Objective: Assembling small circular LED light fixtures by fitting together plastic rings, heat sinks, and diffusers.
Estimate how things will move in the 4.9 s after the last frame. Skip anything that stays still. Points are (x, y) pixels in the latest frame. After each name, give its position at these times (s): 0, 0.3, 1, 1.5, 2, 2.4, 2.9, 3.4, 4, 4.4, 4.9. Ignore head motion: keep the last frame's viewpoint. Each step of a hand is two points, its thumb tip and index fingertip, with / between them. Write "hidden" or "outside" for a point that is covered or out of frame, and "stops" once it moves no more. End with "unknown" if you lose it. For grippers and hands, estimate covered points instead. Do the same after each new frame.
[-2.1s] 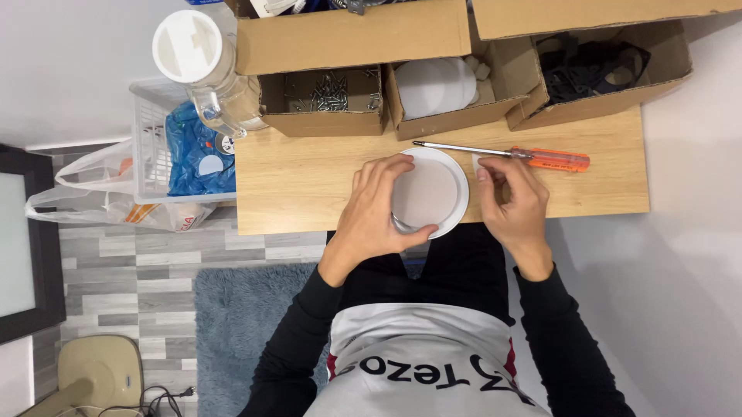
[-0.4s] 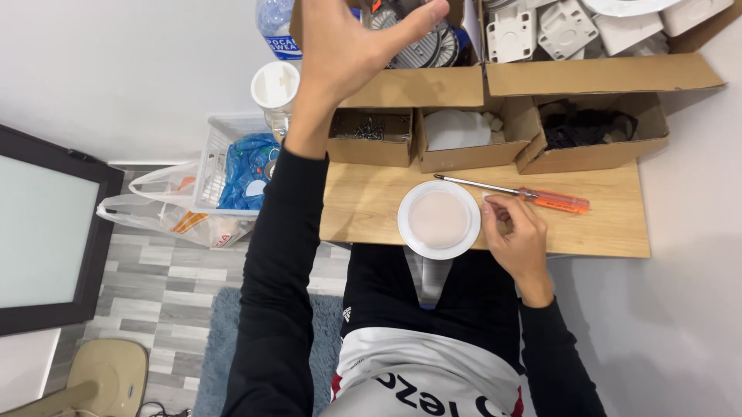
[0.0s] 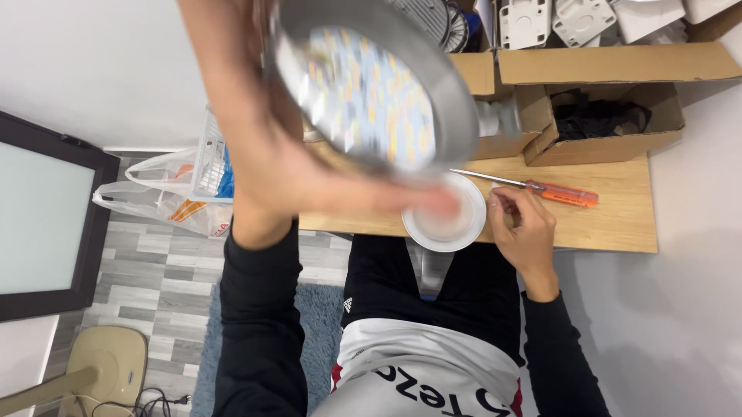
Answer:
white plastic ring: (444, 212) (444, 212) (444, 212) (444, 212) (444, 212) (444, 212) (444, 212) (444, 212) (446, 213) (461, 225) (459, 260)
grey round LED heat sink: (371, 87) (398, 233) (449, 201) (449, 202) (446, 205) (444, 206) (444, 207) (445, 209) (453, 216) (449, 225) (441, 258)
left hand: (454, 184)/outside (418, 319)/(365, 163) (432, 200)/(428, 163) (436, 206)/(437, 174) (433, 210)/(435, 180) (432, 213)/(434, 182) (431, 216)/(431, 186) (430, 215)/(429, 187) (465, 240)/(470, 185) (467, 253)/(472, 198) (443, 277)/(452, 222)
right hand: (493, 199)/(495, 193) (506, 210)/(507, 200) (477, 209)/(483, 182) (476, 208)/(475, 187) (471, 211)/(469, 193) (470, 212)/(468, 194) (468, 213)/(466, 195) (466, 214)/(465, 197) (466, 217)/(471, 193) (496, 247)/(500, 189) (436, 324)/(474, 209)

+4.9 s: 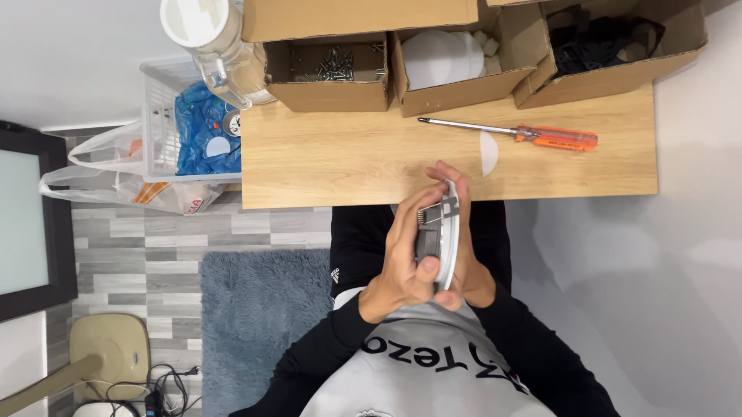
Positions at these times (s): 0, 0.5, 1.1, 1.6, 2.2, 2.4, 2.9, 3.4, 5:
white plastic ring: (449, 235) (440, 240) (435, 255) (391, 241) (123, 225) (16, 137) (168, 98) (200, 110) (190, 110)
frosted white diffuser disc: hidden hidden hidden hidden (106, 230) outside (166, 98) (198, 110) (190, 110)
grey round LED heat sink: (429, 235) (419, 239) (411, 258) (365, 249) hidden hidden hidden hidden hidden
left hand: (432, 260)/(439, 191) (424, 266)/(425, 200) (398, 297)/(415, 219) (406, 322)/(352, 200) (76, 268)/(81, 225) outside (176, 109)/(179, 103) (218, 114)/(208, 116) (401, 191)/(406, 192)
right hand: (429, 307)/(462, 173) (432, 310)/(453, 179) (420, 305)/(435, 189) (373, 280)/(381, 178) (383, 210)/(383, 160) (372, 202)/(378, 168) (360, 195)/(370, 169) (360, 194)/(372, 171) outside

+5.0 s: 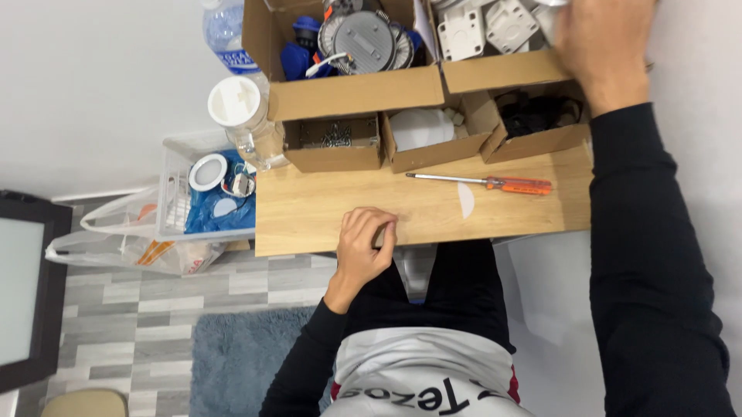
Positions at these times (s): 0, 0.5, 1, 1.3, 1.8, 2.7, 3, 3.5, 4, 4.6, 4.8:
white plastic ring: (552, 5) (477, 119) (410, 220) (406, 221) (408, 220) (416, 218) stops
left hand: (391, 223)/(394, 224) (390, 222)/(390, 217) (430, 263)/(412, 236) (420, 259)/(399, 246) (422, 262)/(401, 246) (431, 255)/(408, 218) stops

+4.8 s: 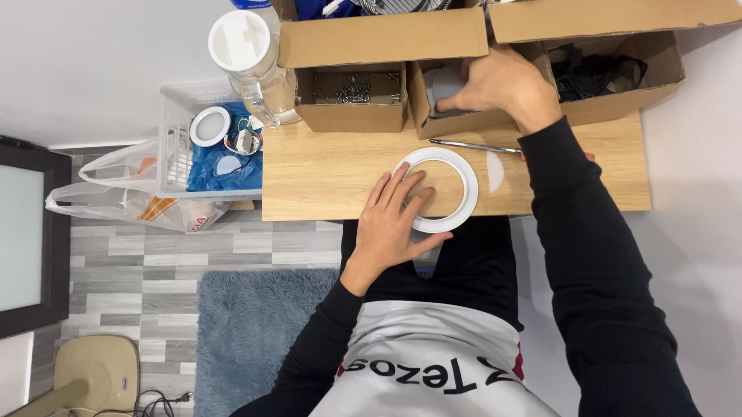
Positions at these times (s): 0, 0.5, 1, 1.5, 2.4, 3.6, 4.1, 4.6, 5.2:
frosted white diffuser disc: (445, 87) (462, 82) (496, 114) (444, 181) (433, 188) (457, 209) stops
grey round LED heat sink: (405, 5) (405, 5) hidden hidden hidden outside hidden hidden (448, 174)
left hand: (453, 232)/(431, 194) (452, 232)/(431, 193) (443, 233)/(421, 170) (443, 231)/(414, 168) (442, 238)/(412, 168) (425, 1)/outside unknown
right hand: (433, 108)/(476, 94) (443, 93)/(476, 59) (483, 164)/(504, 105) (434, 220)/(446, 168) (426, 226)/(428, 172) (470, 191)/(474, 167) (470, 190)/(475, 166) (478, 189)/(483, 167) (472, 180)/(481, 141)

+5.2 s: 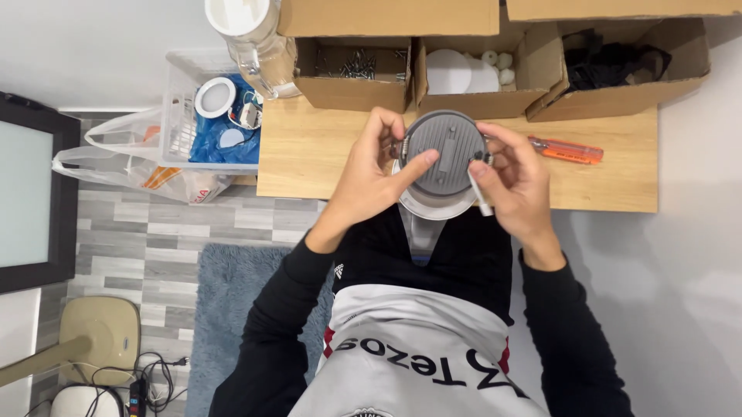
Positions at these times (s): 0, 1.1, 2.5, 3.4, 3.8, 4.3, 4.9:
white plastic ring: (439, 178) (439, 178) (439, 177) (484, 230) (468, 235) (467, 234) (449, 234)
grey round LED heat sink: (444, 153) (438, 172) (443, 181) (462, 228) (452, 228) (449, 228) (427, 231)
left hand: (433, 155)/(403, 134) (422, 195)/(421, 151) (455, 214)/(468, 147) (478, 254)/(481, 184) (448, 254)/(463, 190) (454, 249)/(458, 189) (424, 259)/(429, 193)
right hand: (470, 162)/(482, 122) (451, 182)/(461, 152) (450, 183)/(465, 159) (444, 296)/(514, 170) (448, 295)/(498, 175) (458, 277)/(480, 173) (435, 290)/(460, 174)

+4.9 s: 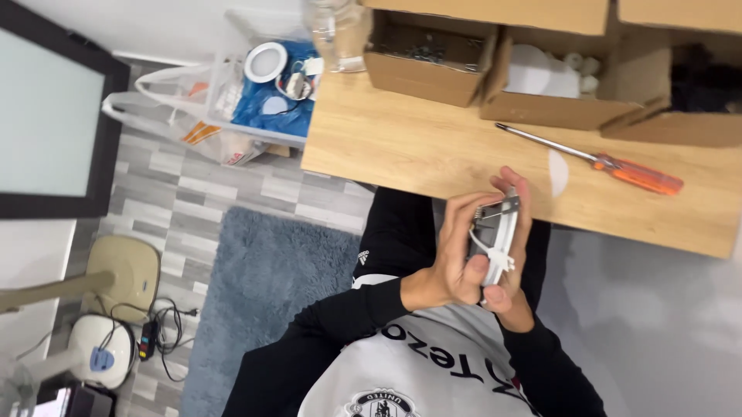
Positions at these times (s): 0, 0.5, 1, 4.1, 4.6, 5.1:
white plastic ring: (503, 241) (411, 218) (221, 99) (267, 108) stops
frosted white diffuser disc: hidden (416, 217) (214, 98) (267, 108) stops
white plastic ring: hidden hidden hidden hidden (456, 169) (488, 178)
left hand: (480, 263)/(493, 196) (384, 216)/(417, 193) (202, 117)/(219, 102) unknown
right hand: (483, 298)/(529, 181) (402, 261)/(447, 165) (496, 192)/(524, 162) (490, 186)/(505, 174) (551, 176)/(552, 164) (540, 77)/(538, 96)

